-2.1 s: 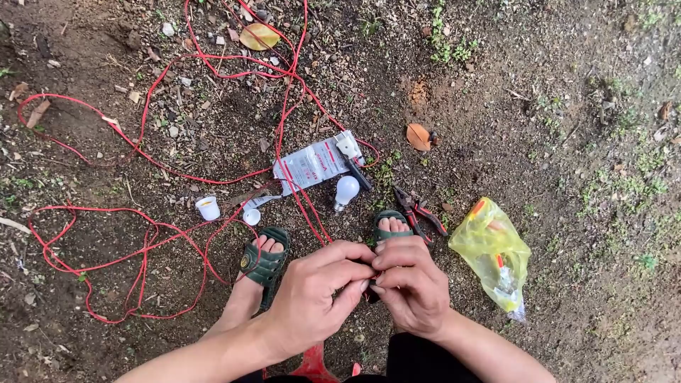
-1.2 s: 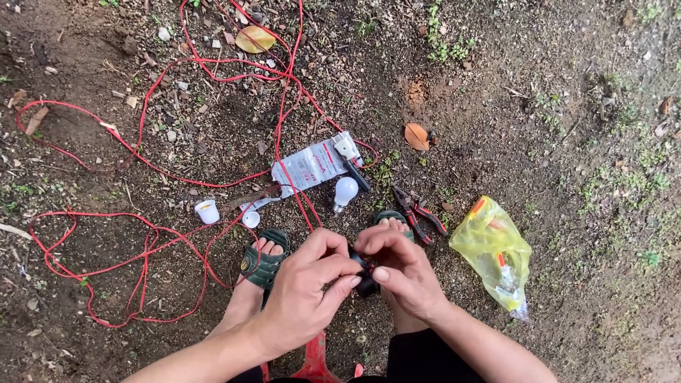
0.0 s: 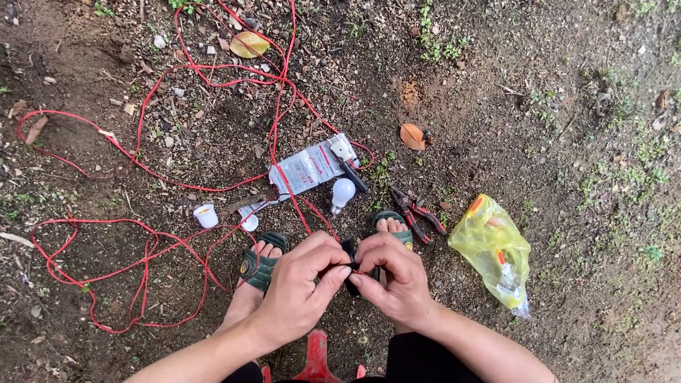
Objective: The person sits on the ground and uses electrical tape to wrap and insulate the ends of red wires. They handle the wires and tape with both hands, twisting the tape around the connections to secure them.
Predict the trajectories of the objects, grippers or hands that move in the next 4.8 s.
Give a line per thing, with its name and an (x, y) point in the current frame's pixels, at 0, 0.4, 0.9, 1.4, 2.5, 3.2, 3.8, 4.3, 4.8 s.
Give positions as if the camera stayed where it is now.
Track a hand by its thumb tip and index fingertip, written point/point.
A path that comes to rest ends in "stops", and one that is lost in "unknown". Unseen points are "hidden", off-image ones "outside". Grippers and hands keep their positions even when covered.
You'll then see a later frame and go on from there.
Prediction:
black electrical tape roll: (350, 266) (349, 264) (348, 263) (349, 240) (347, 243) (345, 236) (351, 237) (339, 301) (323, 284)
long red electrical wire: (297, 209) (294, 209) (296, 209) (298, 209) (288, 209) (277, 207) (294, 202) (298, 207) (287, 203)
left hand: (348, 266)/(349, 271) (350, 269)/(351, 270) (349, 271)/(347, 274) (349, 271)/(351, 261) (338, 268)/(344, 273) (333, 266)/(343, 267) (334, 260)/(328, 237) (328, 265)/(332, 253) (314, 261)/(328, 253)
right hand: (352, 275)/(364, 272) (352, 272)/(365, 280) (352, 276)/(355, 269) (357, 271)/(359, 261) (347, 275)/(360, 272) (368, 255)/(359, 231) (355, 273)/(373, 250) (362, 314)/(344, 309) (346, 299)/(327, 291)

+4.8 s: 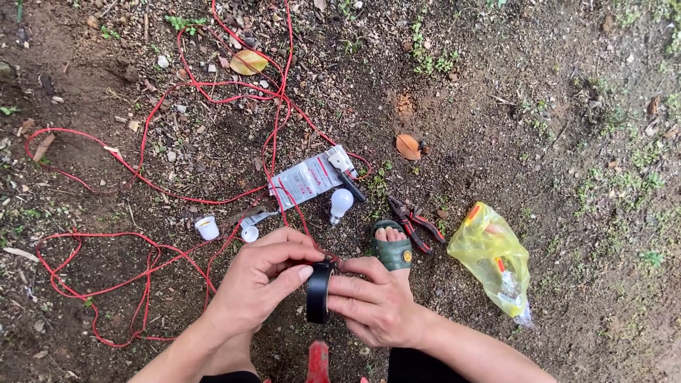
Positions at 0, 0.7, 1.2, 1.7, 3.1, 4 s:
black electrical tape roll: (319, 292) (327, 272) (331, 253) (332, 251) (339, 243) (348, 229)
long red electrical wire: (283, 213) (267, 212) (272, 210) (258, 209) (294, 213) (287, 214)
left hand: (310, 269)/(323, 260) (325, 275)/(322, 280) (328, 267)/(336, 257) (337, 275)/(329, 272) (341, 275)/(340, 255) (337, 260)/(334, 264)
right hand: (342, 307)/(324, 299) (334, 294)/(330, 293) (333, 279)/(328, 260) (342, 248)/(346, 244) (364, 257)/(347, 246) (349, 262)/(351, 244)

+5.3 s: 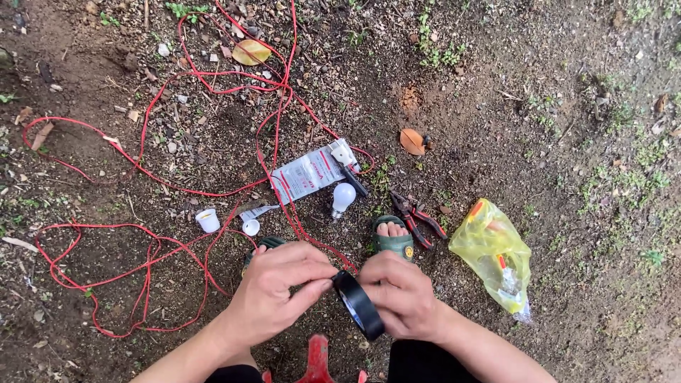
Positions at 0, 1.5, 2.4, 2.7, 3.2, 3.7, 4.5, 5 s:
black electrical tape roll: (359, 305) (338, 262) (335, 243) (333, 244) (328, 238) (329, 235) (330, 231) (339, 233)
long red electrical wire: (287, 214) (275, 212) (278, 212) (277, 212) (278, 211) (275, 211) (288, 212) (268, 211)
left hand: (331, 279)/(337, 274) (328, 265)/(325, 247) (325, 263)/(344, 245) (331, 262)/(342, 256) (332, 249)/(337, 246) (319, 255)/(335, 248) (329, 246)/(339, 235) (340, 262)/(342, 247)
right hand: (374, 304)/(354, 293) (334, 282)/(346, 275) (337, 273)/(340, 260) (333, 278)/(335, 260) (336, 267)/(339, 263) (333, 265)/(335, 261) (338, 256)/(339, 240) (340, 256)/(339, 242)

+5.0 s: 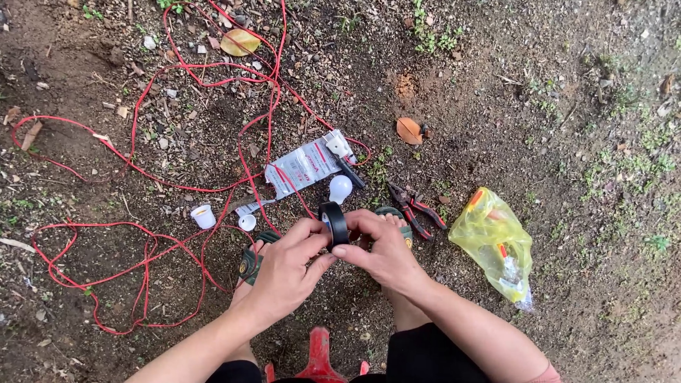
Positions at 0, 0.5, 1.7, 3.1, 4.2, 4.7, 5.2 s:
black electrical tape roll: (334, 226) (343, 215) (348, 226) (336, 216) hidden hidden hidden
long red electrical wire: (261, 205) (288, 203) (281, 206) (266, 205) (271, 210) (280, 209) (282, 194)
left hand: (335, 255)/(337, 240) (328, 240)/(327, 233) (327, 238)/(334, 234) (324, 244)/(320, 246) (325, 257)/(318, 257) (327, 251)/(313, 261) (309, 228)/(318, 227)
right hand: (335, 249)/(335, 235) (336, 243)/(342, 226) (339, 257)/(347, 231) (330, 238)/(326, 227) (334, 252)/(338, 253) (331, 242)/(333, 244) (406, 180)/(409, 178)

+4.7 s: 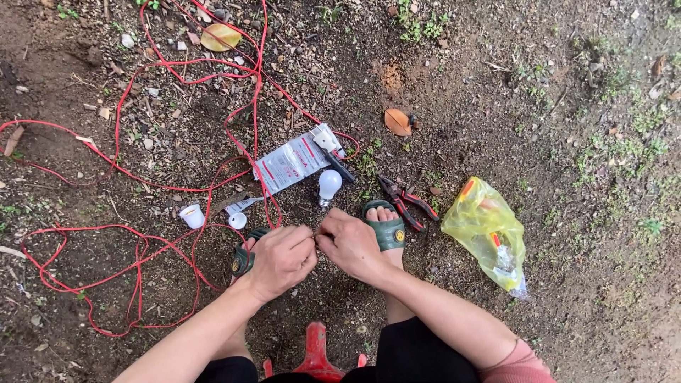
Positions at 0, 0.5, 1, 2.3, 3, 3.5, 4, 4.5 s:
long red electrical wire: (267, 206) (267, 191) (267, 194) (262, 205) (263, 207) (249, 189) (215, 222) (227, 200)
left hand: (317, 247)/(303, 258) (295, 225)/(305, 224) (301, 226)/(309, 223) (318, 254)/(314, 252) (324, 254)/(318, 257) (296, 236)/(298, 218) (306, 249)/(325, 238) (284, 249)/(289, 253)
right hand: (321, 238)/(323, 240) (396, 173)/(398, 171) (403, 189)/(400, 184) (327, 257)/(330, 251) (330, 254)/(335, 255) (333, 238)/(334, 215) (310, 251)/(316, 246) (375, 217)/(379, 225)

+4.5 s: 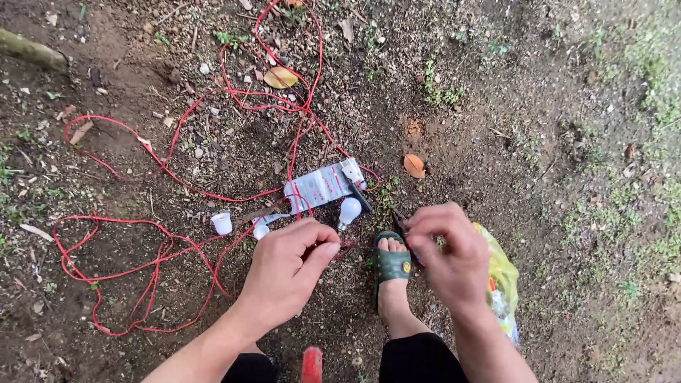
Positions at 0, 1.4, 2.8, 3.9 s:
long red electrical wire: (295, 199) (301, 207) (299, 197) outside
left hand: (334, 245)/(337, 250) (352, 257)/(352, 260) (355, 259)/(348, 233) outside
right hand: (410, 230)/(414, 236) (364, 256)/(365, 249) (439, 205)/(434, 211) (371, 367)/(361, 352)

